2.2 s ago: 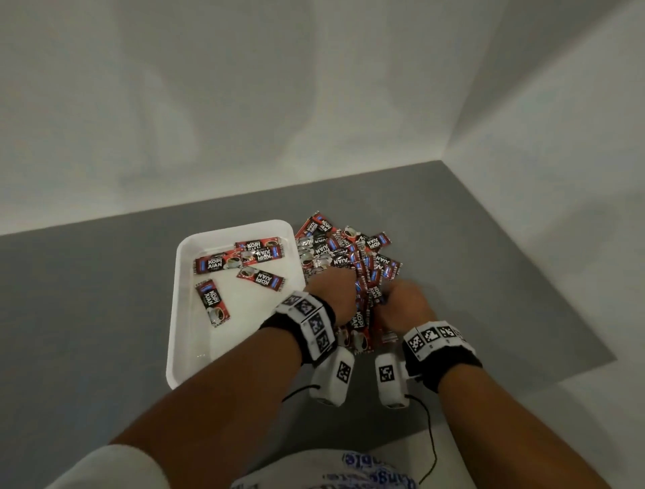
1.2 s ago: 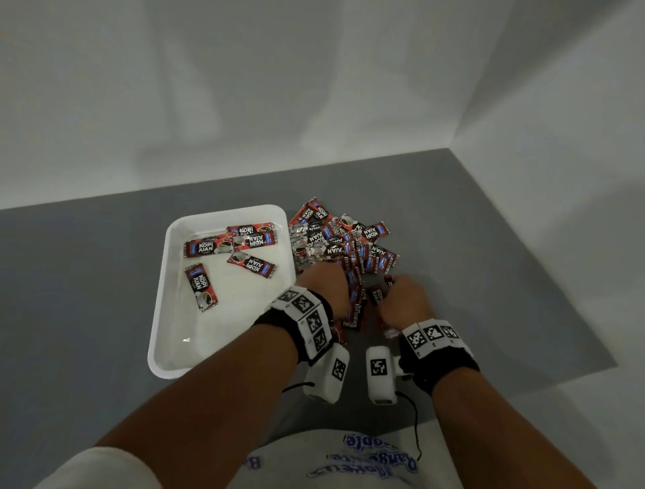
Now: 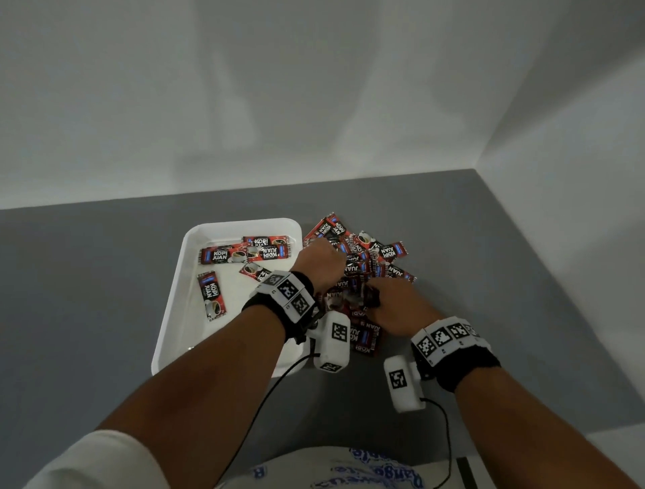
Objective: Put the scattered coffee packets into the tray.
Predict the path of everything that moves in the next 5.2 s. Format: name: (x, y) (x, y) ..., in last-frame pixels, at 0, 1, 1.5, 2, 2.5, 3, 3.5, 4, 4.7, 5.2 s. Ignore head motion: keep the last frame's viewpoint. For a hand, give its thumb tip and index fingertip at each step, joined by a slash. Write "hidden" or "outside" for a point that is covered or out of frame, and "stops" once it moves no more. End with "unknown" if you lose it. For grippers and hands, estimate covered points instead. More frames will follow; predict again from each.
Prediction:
bunch of red coffee packets: (363, 295) (355, 301) (393, 287) (366, 312) (418, 272) (403, 271) (340, 291) (365, 273) (227, 350) (237, 345)
left hand: (335, 257)/(333, 266) (337, 250)/(336, 255) (344, 295)/(344, 287) (349, 261)/(342, 266) (347, 292)/(351, 287) (360, 288)/(359, 281) (319, 263)/(300, 271) (259, 298)/(258, 289) (225, 358)/(220, 346) (225, 352)/(237, 319)
right hand: (368, 309)/(366, 304) (360, 316)/(360, 309) (391, 292)/(397, 299) (360, 329)/(369, 309) (409, 283)/(415, 285) (400, 284)/(397, 277) (349, 298)/(345, 293) (374, 281)/(364, 281) (236, 361)/(243, 346) (246, 354)/(241, 335)

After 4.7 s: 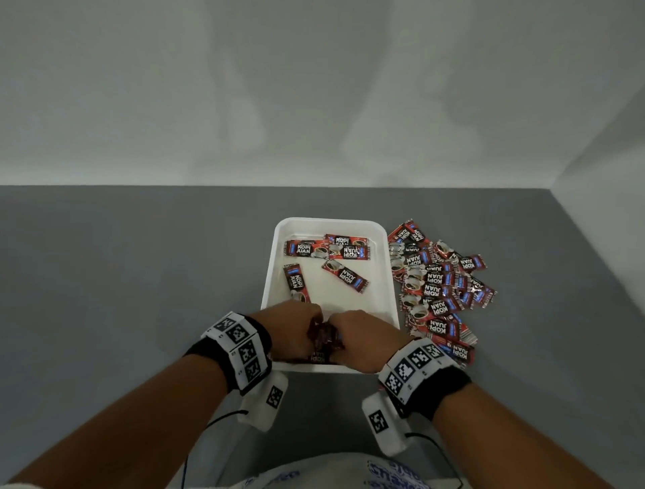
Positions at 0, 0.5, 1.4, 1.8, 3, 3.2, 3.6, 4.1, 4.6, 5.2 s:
bunch of red coffee packets: hidden hidden hidden (527, 302) (532, 305) (534, 311) (508, 322) (526, 310) (516, 312) (494, 323)
left hand: (320, 346)/(313, 335) (321, 341)/(327, 312) (428, 346)/(428, 327) (440, 336)/(440, 334) (462, 355)/(470, 341) (446, 337)/(456, 322) (440, 335)/(446, 326) (440, 348)/(438, 336) (451, 320)/(454, 300) (414, 355)/(410, 354)
right hand: (330, 351)/(333, 337) (341, 346)/(333, 327) (447, 310)/(445, 313) (489, 317)/(501, 315) (489, 316)/(491, 312) (477, 318)/(480, 317) (470, 332)/(468, 328) (480, 320)/(477, 316) (459, 315)/(451, 301) (461, 338)/(459, 323)

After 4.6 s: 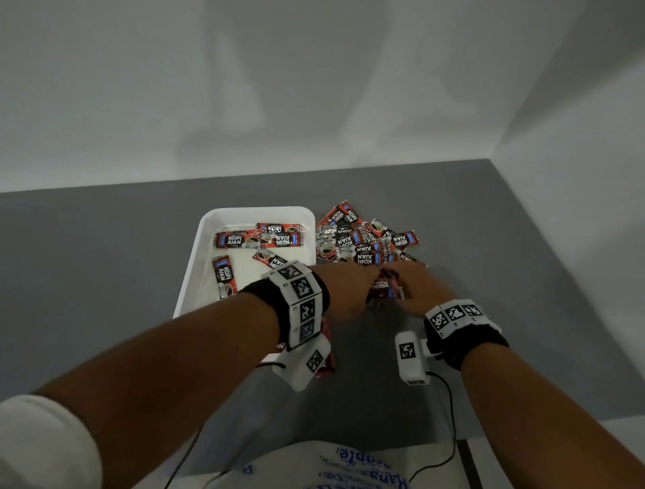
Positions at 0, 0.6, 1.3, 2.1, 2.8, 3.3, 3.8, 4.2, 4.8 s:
bunch of red coffee packets: (386, 287) (388, 300) (404, 275) (315, 260) (206, 310) (266, 288) stops
left hand: (365, 300)/(372, 279) (340, 337)/(339, 336) (359, 320)/(359, 309) (311, 272)/(312, 260) (230, 315)/(239, 295) (294, 263)/(302, 253) (366, 262)/(365, 260) (351, 242)/(351, 245) (361, 262)/(356, 259)
right hand: (384, 293)/(378, 280) (391, 316)/(389, 301) (392, 284)/(388, 278) (354, 268)/(341, 259) (250, 326)/(252, 312) (354, 260)/(348, 256) (377, 262)/(372, 254) (370, 265)/(376, 262) (373, 281)/(364, 275)

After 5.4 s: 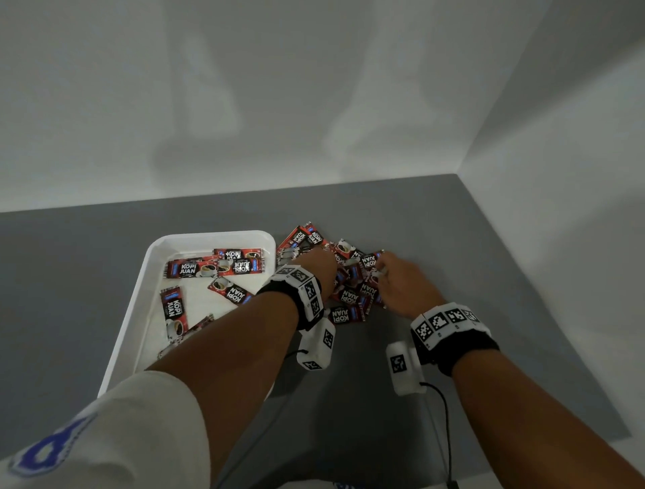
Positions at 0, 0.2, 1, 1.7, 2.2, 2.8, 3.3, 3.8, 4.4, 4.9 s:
bunch of red coffee packets: hidden (361, 269) (375, 248) (371, 260) (374, 265) (372, 281) (263, 260) (194, 328) (194, 323) (193, 319)
left hand: (326, 279)/(323, 276) (332, 288)/(325, 271) (331, 332)/(326, 307) (312, 278)/(309, 277) (335, 272)/(330, 267) (352, 278)/(345, 273) (216, 302)/(218, 288) (176, 336)/(185, 322) (253, 296)/(263, 290) (325, 294)/(326, 293)
right hand: (380, 275)/(379, 273) (360, 281)/(364, 277) (382, 260)/(386, 256) (378, 266)/(382, 264) (375, 273)/(384, 274) (378, 293)/(378, 291) (256, 279)/(265, 271) (215, 337)/(215, 310) (343, 269)/(347, 272) (371, 283)/(381, 289)

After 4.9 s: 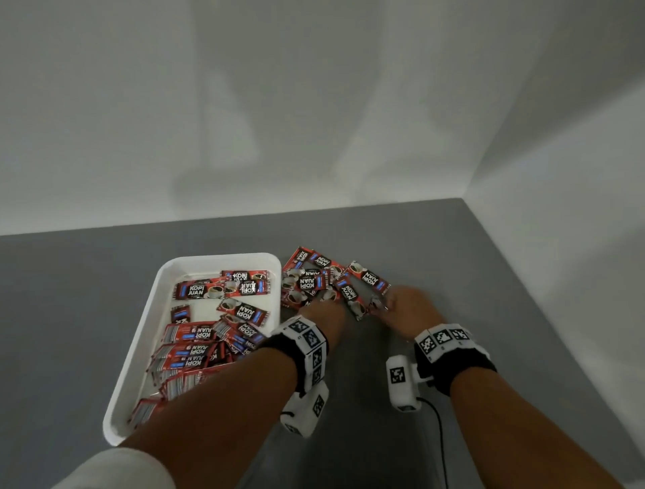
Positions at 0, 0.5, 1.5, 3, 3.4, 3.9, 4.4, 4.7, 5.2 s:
bunch of red coffee packets: (378, 305) (362, 269) (344, 286) (375, 253) (223, 293) (185, 344) (205, 326) stops
bunch of red coffee packets: hidden hidden hidden hidden (319, 277) (319, 277) (319, 277) (319, 277) (344, 296)
left hand: (330, 318)/(330, 317) (350, 301)/(352, 285) (315, 284)/(313, 277) (332, 267)/(333, 261) (213, 316)/(220, 301) (174, 362)/(206, 331) (193, 321)/(210, 303) (275, 299)/(280, 297) (314, 292)/(313, 292)
right hand: (375, 307)/(386, 313) (361, 274)/(368, 284) (349, 294)/(353, 293) (371, 266)/(371, 267) (245, 296)/(234, 278) (224, 342)/(217, 325) (259, 297)/(253, 285) (308, 306)/(305, 304) (354, 308)/(354, 300)

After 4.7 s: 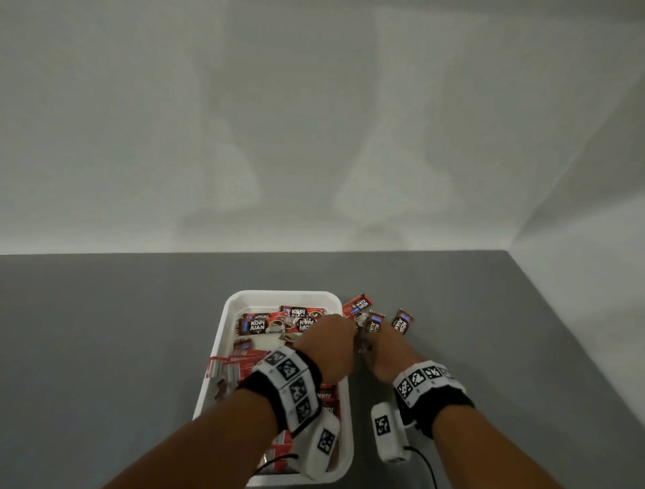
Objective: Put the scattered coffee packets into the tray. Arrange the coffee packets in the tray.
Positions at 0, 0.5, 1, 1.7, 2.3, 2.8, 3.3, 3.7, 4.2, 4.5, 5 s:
bunch of red coffee packets: (375, 319) (401, 342) (396, 314) (419, 313) (291, 328) (282, 322) (283, 326) (283, 342) (279, 363) (277, 366) (271, 425)
left hand: (346, 341)/(347, 338) (375, 335)/(371, 335) (381, 325)/(370, 310) (397, 328)/(390, 316) (276, 341)/(270, 327) (275, 332)/(264, 310) (277, 333)/(267, 324) (275, 352)/(269, 342) (256, 382)/(270, 352) (257, 384)/(270, 356) (270, 447)/(272, 404)
right hand: (368, 349)/(361, 346) (414, 355)/(413, 347) (394, 320)/(401, 323) (418, 325)/(413, 317) (303, 327)/(297, 334) (293, 330)/(300, 312) (286, 334)/(299, 322) (300, 362)/(303, 346) (298, 392)/(302, 352) (298, 389)/(295, 354) (274, 439)/(278, 388)

